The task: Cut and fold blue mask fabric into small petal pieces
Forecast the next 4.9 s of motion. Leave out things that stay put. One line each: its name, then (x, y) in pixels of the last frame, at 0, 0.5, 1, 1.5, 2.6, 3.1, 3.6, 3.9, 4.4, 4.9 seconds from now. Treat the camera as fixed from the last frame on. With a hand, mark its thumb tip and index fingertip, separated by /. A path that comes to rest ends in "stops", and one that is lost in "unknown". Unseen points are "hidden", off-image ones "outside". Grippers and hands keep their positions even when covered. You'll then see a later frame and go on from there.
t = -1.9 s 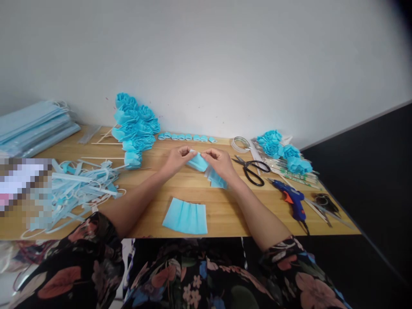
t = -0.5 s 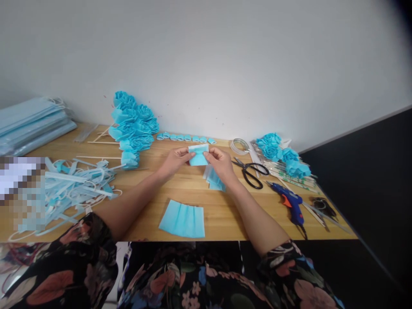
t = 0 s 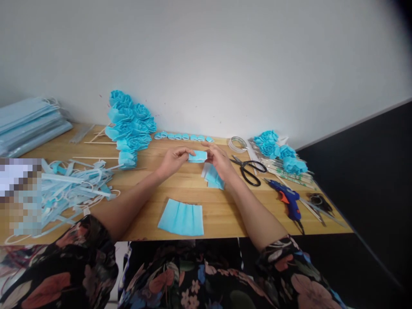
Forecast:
small blue mask fabric piece: (198, 156) (196, 160) (196, 156) (189, 145) (198, 161) (214, 154) (199, 161) (199, 160) (194, 163) (198, 166)
left hand: (189, 155)/(194, 157) (195, 152)/(195, 152) (194, 151)/(189, 152) (185, 143)/(181, 145) (198, 156)/(192, 159) (195, 155)/(191, 158) (198, 158)/(194, 160) (196, 155)/(189, 160) (191, 155)/(189, 156) (191, 164)/(197, 167)
right hand: (208, 148)/(202, 146) (199, 155)/(198, 156) (203, 152)/(202, 153) (209, 148)/(208, 151) (201, 155)/(200, 157) (220, 148)/(219, 152) (203, 154)/(203, 157) (204, 153)/(204, 156) (199, 159)/(200, 162) (202, 159)/(200, 160)

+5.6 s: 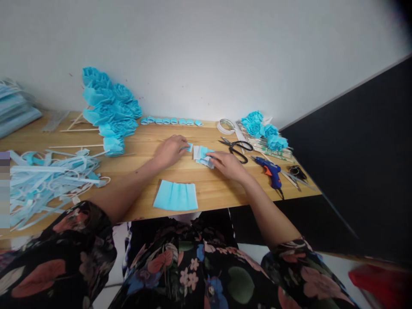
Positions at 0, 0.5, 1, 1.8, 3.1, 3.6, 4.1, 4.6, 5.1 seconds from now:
small blue mask fabric piece: (190, 149) (182, 145) stops
small blue mask fabric piece: (205, 155) (206, 136) (189, 135) (184, 137) (184, 134) (187, 135) (186, 139) stops
left hand: (186, 148)/(190, 149) (189, 134)/(193, 130) (184, 130)/(180, 136) (179, 124)/(185, 136) (184, 131)/(182, 133) (181, 132)/(180, 133) (181, 134)/(184, 135) (185, 135)/(182, 138) (180, 136)/(182, 129)
right hand: (210, 160)/(206, 160) (215, 131)/(211, 135) (200, 129)/(194, 128) (190, 130)/(187, 132) (187, 135)/(187, 134) (195, 134)/(190, 133) (189, 135)/(192, 139) (190, 136)/(190, 140) (192, 137)/(190, 137)

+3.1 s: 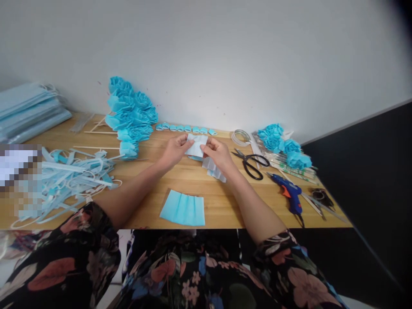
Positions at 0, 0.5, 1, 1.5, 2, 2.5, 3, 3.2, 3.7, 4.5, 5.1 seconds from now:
small blue mask fabric piece: (197, 145) (200, 147) (199, 151) (198, 152) (197, 151) (196, 151) (197, 153) (197, 153) (193, 156) (193, 150) hidden
left hand: (197, 141)/(195, 142) (194, 143)/(193, 143) (194, 144)/(197, 145) (198, 145)/(195, 147) (193, 145)/(195, 138) (190, 149)/(193, 145) (189, 152)/(193, 153) (189, 153)/(192, 154) (188, 149)/(196, 148) (192, 155)/(192, 153) unknown
right hand: (200, 146)/(200, 143) (208, 145)/(203, 144) (202, 145)/(204, 150) (203, 146)/(202, 150) (204, 147)/(203, 146) (206, 145)/(204, 144) (202, 149)/(201, 148) (203, 150)/(200, 148) (201, 159)/(196, 159) (208, 156)/(212, 156) (208, 158)/(210, 157)

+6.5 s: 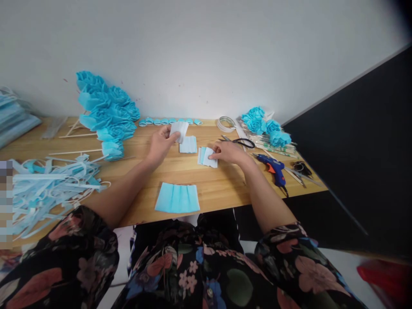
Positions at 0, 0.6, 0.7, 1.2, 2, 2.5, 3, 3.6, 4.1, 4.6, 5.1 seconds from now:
small blue mask fabric piece: (179, 131) (181, 132) (179, 133) (183, 135) (182, 130) (184, 134) (186, 137) (186, 137) (184, 136) (182, 135) (181, 134)
small blue mask fabric piece: (210, 157) (212, 145) (210, 143) (189, 138) (184, 129) (185, 133) hidden hidden hidden hidden hidden
small blue mask fabric piece: hidden (204, 156) (204, 156) (204, 156) (204, 156) (204, 156) (204, 156) (204, 156) (204, 156) (204, 156) (192, 141)
left hand: (180, 133)/(177, 131) (182, 132)/(186, 134) (180, 132)/(185, 133) (184, 128)/(191, 135) (184, 130)/(188, 134) (184, 133)/(183, 134) (180, 135)/(184, 136) (187, 134)/(182, 140) (184, 134)/(182, 137) (182, 133)/(180, 137) (182, 131)/(180, 134)
right hand: (211, 157)/(214, 154) (218, 140)/(213, 129) (218, 136)/(213, 126) (189, 130)/(187, 132) (186, 131)/(191, 134) (189, 133)/(190, 132) (191, 129)/(187, 132) (190, 131)/(191, 136) (200, 137)/(197, 137) (212, 160)/(205, 159) (202, 135)/(202, 136)

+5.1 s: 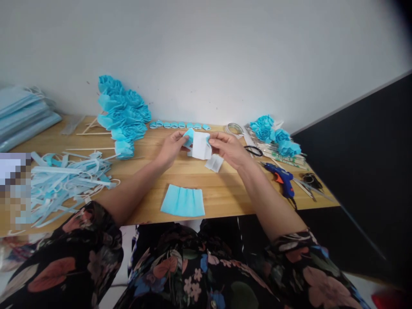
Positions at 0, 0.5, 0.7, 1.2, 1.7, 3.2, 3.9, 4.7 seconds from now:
small blue mask fabric piece: (189, 137) hidden hidden hidden (191, 136) (193, 149) (196, 146) (195, 142)
small blue mask fabric piece: (202, 145) (192, 136) (191, 138) (192, 139) (194, 143) (194, 149) (197, 146) hidden
left hand: (190, 135)/(188, 137) (189, 129)/(192, 136) (193, 136)/(189, 138) (193, 138)/(187, 139) (193, 137)/(190, 135) (197, 140)/(197, 145) (200, 145)/(198, 144) (197, 141)/(191, 143)
right hand: (211, 140)/(210, 140) (199, 132)/(199, 133) (198, 131)/(196, 133) (196, 139)/(197, 137) (202, 139)/(198, 140) (200, 146)/(195, 141) (200, 142)/(197, 132) (219, 160)/(222, 160)

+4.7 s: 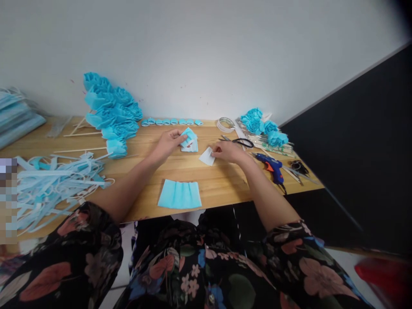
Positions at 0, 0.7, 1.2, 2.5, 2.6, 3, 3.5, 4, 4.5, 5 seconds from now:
small blue mask fabric piece: (189, 137) (182, 137) (178, 136) (175, 137) (175, 137) (175, 139) (177, 137) (184, 134) (188, 137) (188, 140)
small blue mask fabric piece: (207, 156) (191, 136) (188, 131) (188, 130) (189, 131) (189, 132) (189, 134) (189, 144) (191, 141) hidden
left hand: (191, 135)/(185, 139) (192, 137)/(191, 131) (182, 133)/(183, 125) (187, 133)/(179, 137) (186, 133)/(179, 137) (178, 124)/(182, 136) (186, 134)/(181, 139) (186, 137)/(183, 123) (184, 142)/(188, 123) (185, 132)/(186, 121)
right hand: (214, 154)/(216, 154) (195, 133)/(191, 125) (192, 129)/(190, 120) (191, 131)/(193, 134) (192, 130)/(193, 132) (196, 133)/(194, 134) (193, 128)/(190, 130) (192, 139)/(193, 141) (189, 137)/(189, 133) (191, 135)/(194, 136)

